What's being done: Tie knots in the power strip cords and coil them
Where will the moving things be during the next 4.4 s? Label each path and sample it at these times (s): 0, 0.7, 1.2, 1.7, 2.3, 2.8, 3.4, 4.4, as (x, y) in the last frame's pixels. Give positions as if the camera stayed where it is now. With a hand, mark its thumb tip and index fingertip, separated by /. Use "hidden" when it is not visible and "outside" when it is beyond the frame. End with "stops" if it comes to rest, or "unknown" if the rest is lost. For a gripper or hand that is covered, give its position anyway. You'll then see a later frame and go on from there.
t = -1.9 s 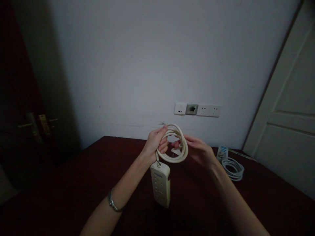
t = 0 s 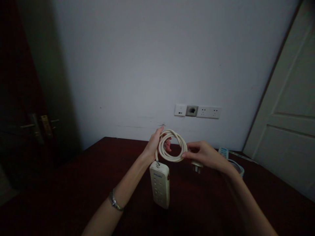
cream power strip with coiled cord: (160, 182) (160, 175) (163, 173) (163, 173) (163, 175) (162, 175) (167, 162) (164, 166)
left hand: (163, 128)/(171, 139) (164, 130)/(170, 139) (167, 141)/(167, 144) (165, 147)/(165, 145) (167, 145)/(169, 146) (160, 138)/(167, 146) (170, 152)/(173, 151) (168, 150)/(170, 150)
right hand: (181, 155)/(181, 157) (175, 147)/(175, 149) (166, 146)/(166, 147) (167, 144)/(165, 150) (171, 154)/(170, 150) (167, 160)/(164, 155) (177, 150)/(180, 145) (176, 151)/(177, 148)

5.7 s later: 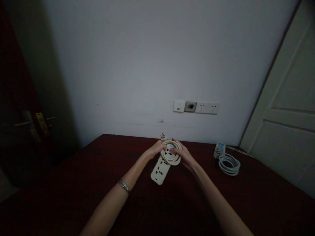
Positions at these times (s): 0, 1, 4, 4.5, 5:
cream power strip with coiled cord: (163, 165) (167, 159) (246, 163) (248, 163) (249, 164)
left hand: (166, 150)/(171, 147) (164, 144)/(164, 143) (228, 157)/(226, 155) (223, 156)/(226, 155) (194, 151)/(195, 147)
right hand: (172, 150)/(171, 140) (167, 151)/(168, 149) (245, 152)/(248, 151) unknown

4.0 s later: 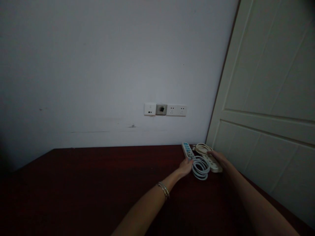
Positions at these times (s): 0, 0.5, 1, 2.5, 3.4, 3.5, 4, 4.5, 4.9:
white and blue power strip with coiled cord: (190, 153) (189, 153) (188, 156) (188, 156) (188, 156) (188, 156) (190, 156) (189, 155) (171, 151)
left hand: (195, 160)/(194, 157) (191, 159)/(194, 157) (164, 158)/(166, 153) (117, 175)/(118, 171) (117, 174)/(119, 170) (117, 174)/(119, 170) (117, 175)/(119, 171) (117, 176)/(119, 170) (112, 172)/(115, 167)

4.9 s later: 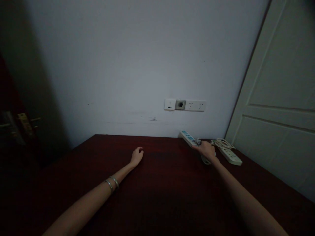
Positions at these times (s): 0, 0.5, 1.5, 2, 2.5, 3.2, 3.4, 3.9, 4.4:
cream power strip with coiled cord: (229, 154) (229, 154) (229, 154) (230, 153) (228, 151) (219, 136) (202, 131) (149, 155) (145, 170)
white and blue power strip with coiled cord: (190, 140) (148, 152) (145, 154) stops
left hand: (142, 152)/(143, 149) (130, 148)/(131, 145) (130, 147)/(131, 145) (148, 134)/(147, 130) (165, 141)/(166, 138) (157, 137)/(159, 134) (152, 130)/(153, 128) (128, 138)/(137, 152) (124, 151)/(132, 169)
right hand: (193, 146)/(200, 146) (157, 159)/(161, 151) (166, 163)/(166, 143) (228, 155)/(239, 154) (229, 158)/(239, 161) (224, 144)/(230, 142) (211, 139)/(214, 134) (157, 168)/(159, 155) (152, 182)/(154, 168)

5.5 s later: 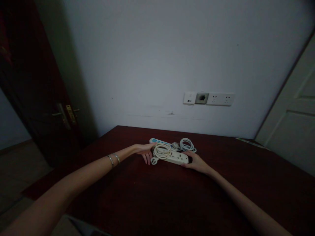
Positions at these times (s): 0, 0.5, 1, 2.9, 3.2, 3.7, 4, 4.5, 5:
left hand: (157, 142)/(156, 160) (156, 138)/(150, 142) (160, 146)/(164, 146) unknown
right hand: (182, 165)/(180, 154) (185, 167)/(182, 154) (174, 145)/(170, 145) (173, 145)/(167, 144) (173, 146)/(169, 145) (174, 143)/(171, 145) (175, 138)/(173, 139) (162, 144)/(166, 150) (164, 140)/(165, 147)

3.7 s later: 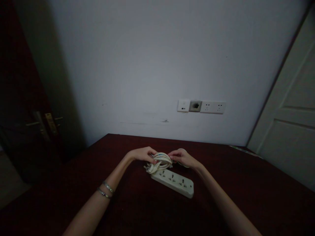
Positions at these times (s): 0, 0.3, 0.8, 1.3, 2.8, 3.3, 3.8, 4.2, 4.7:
left hand: (157, 166)/(160, 162) (157, 161)/(159, 160) (158, 156)/(161, 152) (160, 153)/(161, 151) (157, 157)/(161, 151) (157, 154)/(159, 150) (157, 150)/(159, 147) (161, 153)/(165, 148) (160, 157)/(167, 151)
right hand: (169, 158)/(166, 159) (170, 152)/(167, 153) (156, 159)/(160, 167) (158, 155)/(159, 162) (164, 155)/(164, 156) (161, 157)/(163, 154) (166, 156)/(166, 154) (167, 156)/(167, 154) (167, 156)/(168, 157)

